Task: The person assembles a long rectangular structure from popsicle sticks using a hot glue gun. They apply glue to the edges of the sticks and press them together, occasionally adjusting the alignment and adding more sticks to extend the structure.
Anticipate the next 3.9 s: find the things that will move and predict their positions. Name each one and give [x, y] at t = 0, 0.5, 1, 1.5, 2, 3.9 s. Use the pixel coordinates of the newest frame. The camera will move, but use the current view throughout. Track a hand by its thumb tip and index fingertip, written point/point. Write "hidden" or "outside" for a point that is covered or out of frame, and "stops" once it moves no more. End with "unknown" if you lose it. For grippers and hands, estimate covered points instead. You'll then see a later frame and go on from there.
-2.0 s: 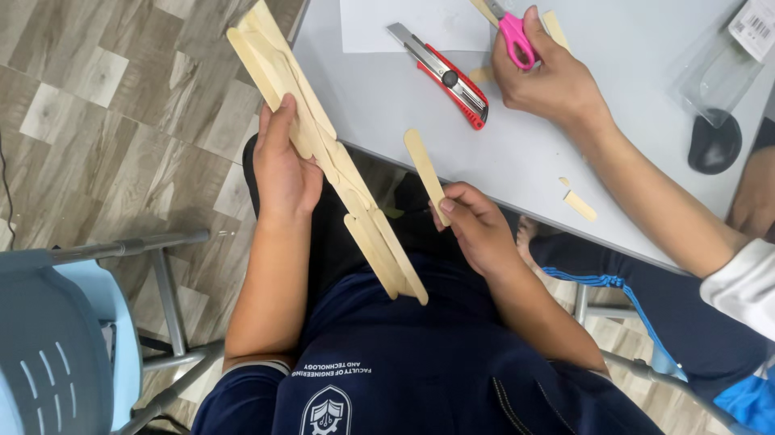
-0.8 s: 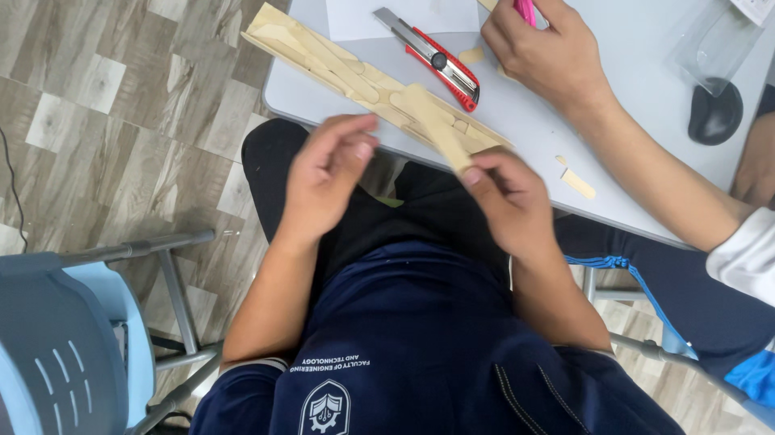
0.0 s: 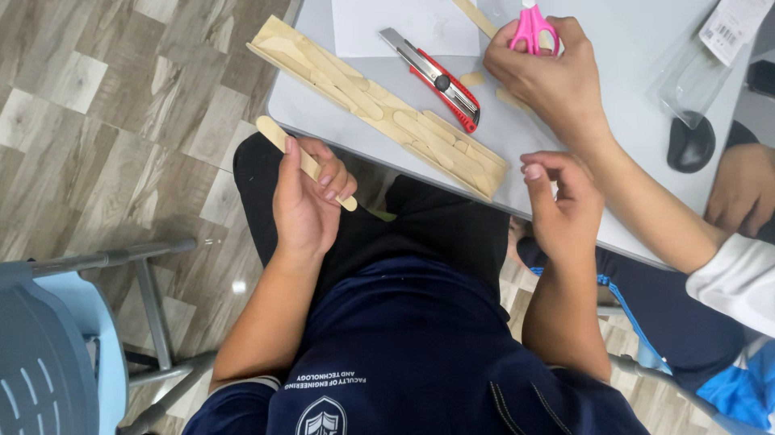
wide wooden popsicle stick: [306, 163] [358, 260] [377, 199] [367, 210] [376, 212] [309, 114]
left hand: [287, 143]/[323, 159] [369, 237]/[385, 255] [389, 185]/[395, 201] [381, 198]/[387, 213] [390, 200]/[397, 216] [305, 107]/[328, 95]
right hand: [531, 166]/[530, 160] [578, 221]/[599, 193] [512, 180]/[519, 162] [534, 190]/[542, 177] [578, 183]/[586, 175] unknown

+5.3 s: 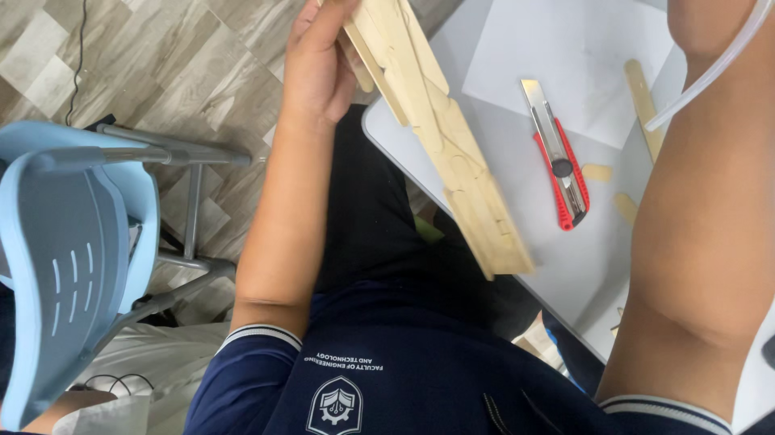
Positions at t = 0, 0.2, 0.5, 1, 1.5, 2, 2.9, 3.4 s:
long popsicle stick structure: [426, 109] [398, 74] [419, 51] [459, 44] [476, 52] [480, 47] [481, 40] [480, 40]

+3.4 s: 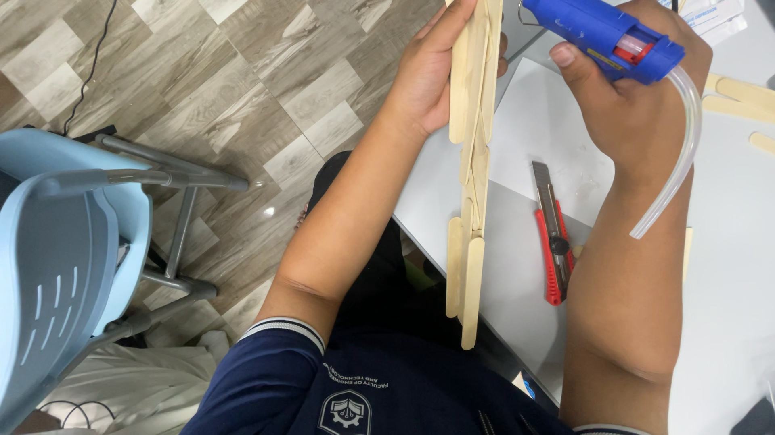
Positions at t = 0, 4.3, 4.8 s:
blue hot glue gun: [603, 34] [595, 77] [593, 78]
right hand: [569, 72]/[598, 55] [562, 110]/[584, 94] [561, 111]/[581, 96]

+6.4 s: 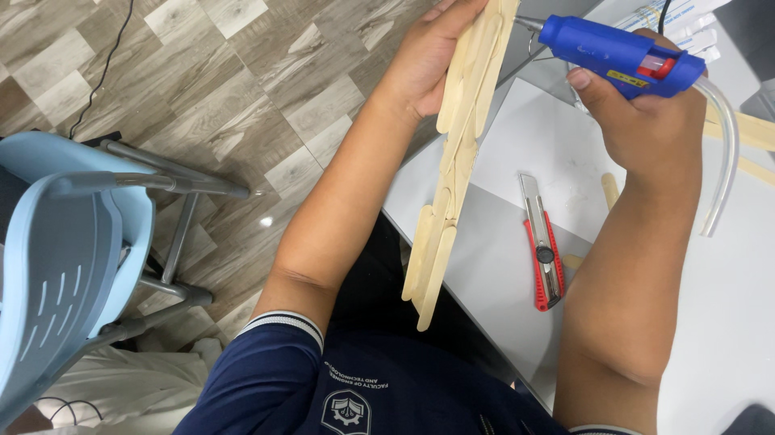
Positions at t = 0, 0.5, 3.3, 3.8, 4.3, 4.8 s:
long popsicle stick structure: [463, 135] [464, 135] [318, 256] [332, 371] [328, 364] [372, 365]
wide wooden popsicle stick: hidden hidden hidden hidden [468, 313] outside
blue hot glue gun: [618, 57] [618, 61] [652, 186] [652, 186] [652, 186] hidden
left hand: outside/[497, 5] outside/[497, 6] [248, 119]/[277, 135] [282, 237]/[318, 262] [279, 233]/[320, 253] [337, 270]/[391, 254]
right hand: [569, 77]/[603, 57] [571, 82]/[601, 63] [653, 188]/[655, 176] [373, 303]/[359, 297] [488, 371]/[486, 375] outside

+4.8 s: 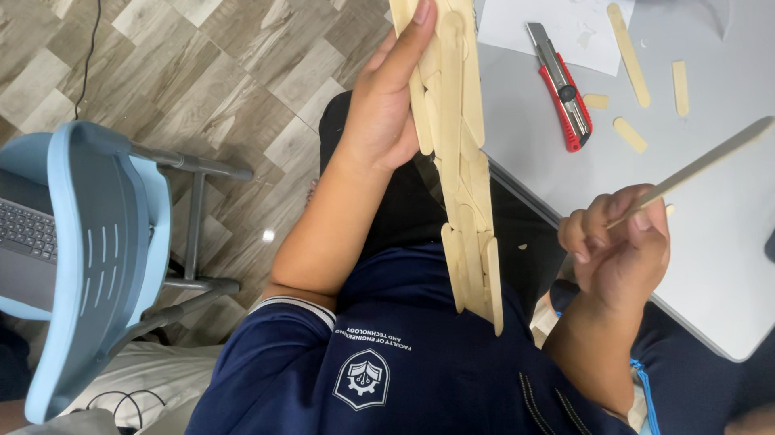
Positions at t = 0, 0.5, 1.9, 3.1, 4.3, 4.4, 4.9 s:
long popsicle stick structure: [458, 139] [467, 109] [463, 132] [471, 130] [469, 115] stops
wide wooden popsicle stick: [690, 172] [651, 96] [541, 108] [554, 104] [685, 62] [683, 57] [568, 66]
left hand: [418, 12]/[460, 7] [465, 31]/[478, 28] [473, 61]/[481, 64] [484, 74]/[489, 68] [476, 60]/[482, 68] stops
right hand: [640, 214]/[618, 218] [615, 147]/[593, 124] [512, 131]/[518, 139] [538, 110]/[546, 120] [639, 78]/[638, 94] [648, 63]/[644, 87] [561, 58]/[571, 89]

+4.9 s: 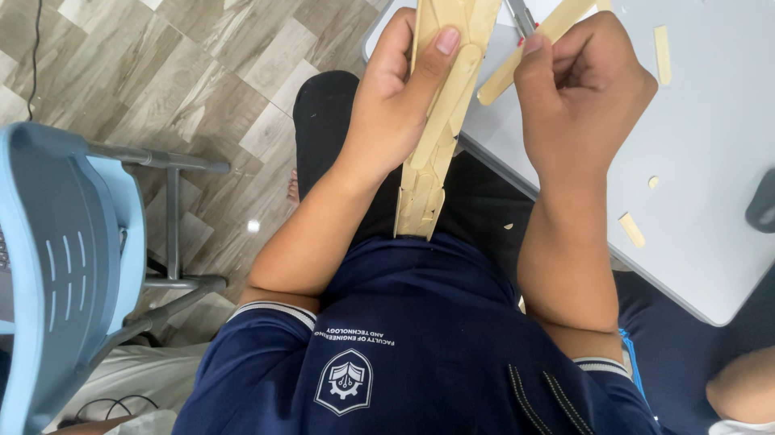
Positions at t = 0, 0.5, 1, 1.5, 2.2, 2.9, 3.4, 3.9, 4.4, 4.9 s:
long popsicle stick structure: [444, 97] [444, 99] [444, 96] [444, 96] [446, 98] [427, 94] [420, 136] [492, 96] [484, 116] [575, 176]
wide wooden popsicle stick: [545, 36] [526, 46] [507, 51] [499, 51] [494, 54] [453, 59] [407, 75] [541, 4] [540, 49] [633, 176]
left hand: [449, 36]/[458, 39] [449, 38]/[459, 39] [450, 35]/[456, 45] [450, 34]/[460, 40] [451, 38]/[464, 33] [404, 11]/[429, 15] [395, 17]/[429, 31] [438, 79]/[455, 21] [501, 127]/[461, 30] [559, 212]/[558, 101]
right hand: [537, 28]/[549, 61] [511, 56]/[521, 86] [487, 80]/[506, 106] [474, 89]/[495, 111] [472, 92]/[495, 118] [495, 104]/[500, 116] [453, 165]/[414, 174] [493, 162]/[477, 134] [476, 176]/[481, 133] [564, 206]/[578, 164]

